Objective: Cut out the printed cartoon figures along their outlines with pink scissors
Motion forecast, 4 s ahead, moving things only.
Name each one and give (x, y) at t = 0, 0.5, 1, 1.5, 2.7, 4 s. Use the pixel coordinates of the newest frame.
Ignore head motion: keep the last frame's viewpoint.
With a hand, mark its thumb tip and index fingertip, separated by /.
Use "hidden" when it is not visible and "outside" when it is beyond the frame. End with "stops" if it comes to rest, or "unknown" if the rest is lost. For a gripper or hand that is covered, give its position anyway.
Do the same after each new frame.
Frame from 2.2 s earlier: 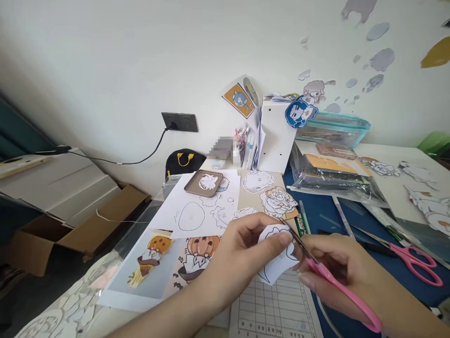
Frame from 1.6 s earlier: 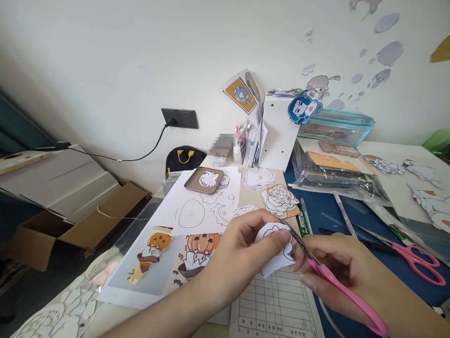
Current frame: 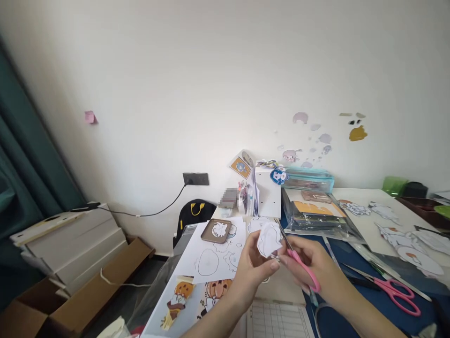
white paper cartoon cutout: (270, 239) (275, 184) (253, 184) (247, 185) (260, 195) (261, 202)
pink scissors: (297, 257) (313, 213) (294, 225) (305, 234) (321, 233) (319, 252)
left hand: (282, 265)/(273, 234) (291, 194)/(294, 192) (272, 188)/(274, 198) (264, 189)/(264, 200) (287, 196)/(285, 208) (290, 203)/(289, 247)
right hand: (272, 256)/(286, 263) (279, 209)/(295, 214) (267, 227)/(281, 231) (274, 234)/(287, 241) (289, 243)/(302, 239) (290, 282)/(286, 258)

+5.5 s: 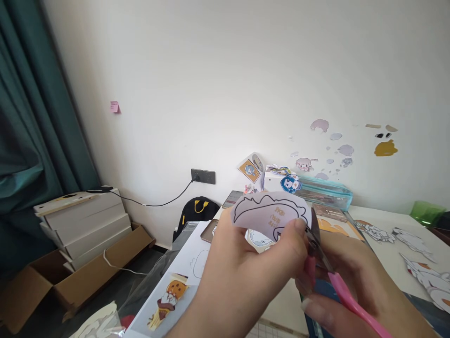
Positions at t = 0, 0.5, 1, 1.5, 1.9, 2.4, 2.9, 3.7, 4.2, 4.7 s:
white paper cartoon cutout: (271, 213) (271, 213) (271, 214) (270, 211) (270, 210) (272, 207) (271, 208) (272, 206) (272, 207) (265, 203)
pink scissors: (336, 282) (336, 280) (335, 279) (333, 277) (332, 275) (332, 273) (334, 275) (335, 276) (334, 275) (310, 247)
left hand: (301, 223)/(311, 240) (301, 220)/(312, 228) (302, 223)/(311, 232) (297, 221)/(306, 256) (296, 223)/(301, 259) (294, 223)/(304, 263) (295, 223)/(300, 262) (293, 224)/(301, 254) (294, 223)/(303, 261) (285, 206)/(288, 219)
right hand: (298, 299)/(288, 253) (300, 297)/(291, 271) (286, 282)/(288, 266) (291, 288)/(300, 282) (285, 268)/(300, 273) (293, 281)/(314, 289) (300, 279)/(321, 292) (302, 285)/(313, 295) (300, 283)/(312, 292) unknown

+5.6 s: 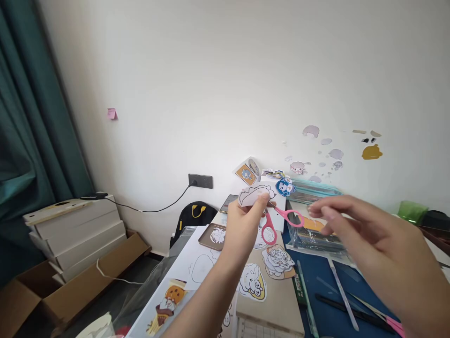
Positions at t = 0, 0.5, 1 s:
pink scissors: (276, 219) (283, 249) (330, 241)
left hand: (269, 193)/(275, 203) (282, 203)/(289, 210) (272, 196)/(274, 212)
right hand: (317, 212)/(310, 212) (305, 254)/(263, 251) (307, 256)/(305, 246)

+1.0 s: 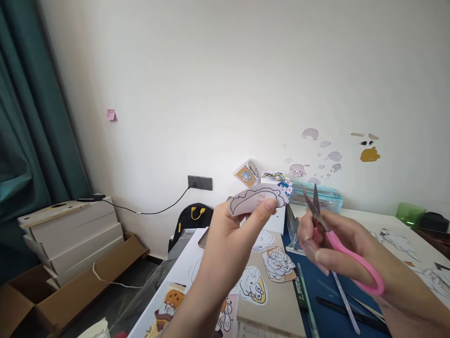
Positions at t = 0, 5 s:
white paper cartoon cutout: (257, 199) (271, 230)
pink scissors: (334, 242) (329, 269)
left hand: (276, 198)/(278, 214) (300, 221)/(300, 260)
right hand: (312, 258)/(308, 247) (293, 278)/(283, 257)

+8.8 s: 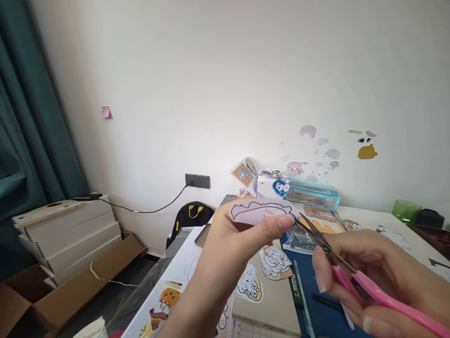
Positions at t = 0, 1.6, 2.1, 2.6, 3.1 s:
white paper cartoon cutout: (262, 212) (266, 223) (267, 223) (268, 225) (268, 227)
pink scissors: (355, 277) (330, 271) (331, 271) (336, 273) (340, 276)
left hand: (295, 213)/(281, 232) (298, 226)/(298, 245) (295, 227)/(301, 236) (299, 229)/(308, 251) (302, 235)/(309, 270)
right hand: (367, 313)/(320, 281) (288, 279)/(297, 279) (301, 273)/(313, 287) (300, 274)/(303, 281) (307, 273)/(314, 285)

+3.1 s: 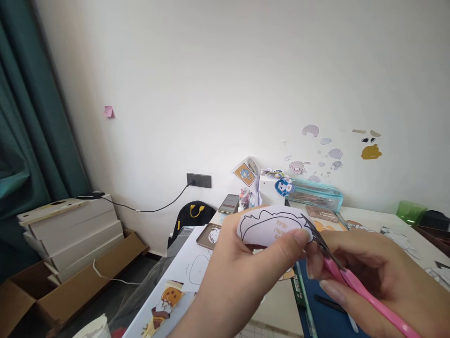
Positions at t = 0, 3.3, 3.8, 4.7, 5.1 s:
white paper cartoon cutout: (273, 225) (273, 231) (270, 191) (270, 200) (269, 201)
pink scissors: (346, 276) hidden (319, 262) (320, 276) (320, 275)
left hand: (308, 234)/(316, 269) (300, 248)/(305, 267) (290, 211)/(300, 240) (284, 225)/(292, 250) (285, 227)/(289, 253)

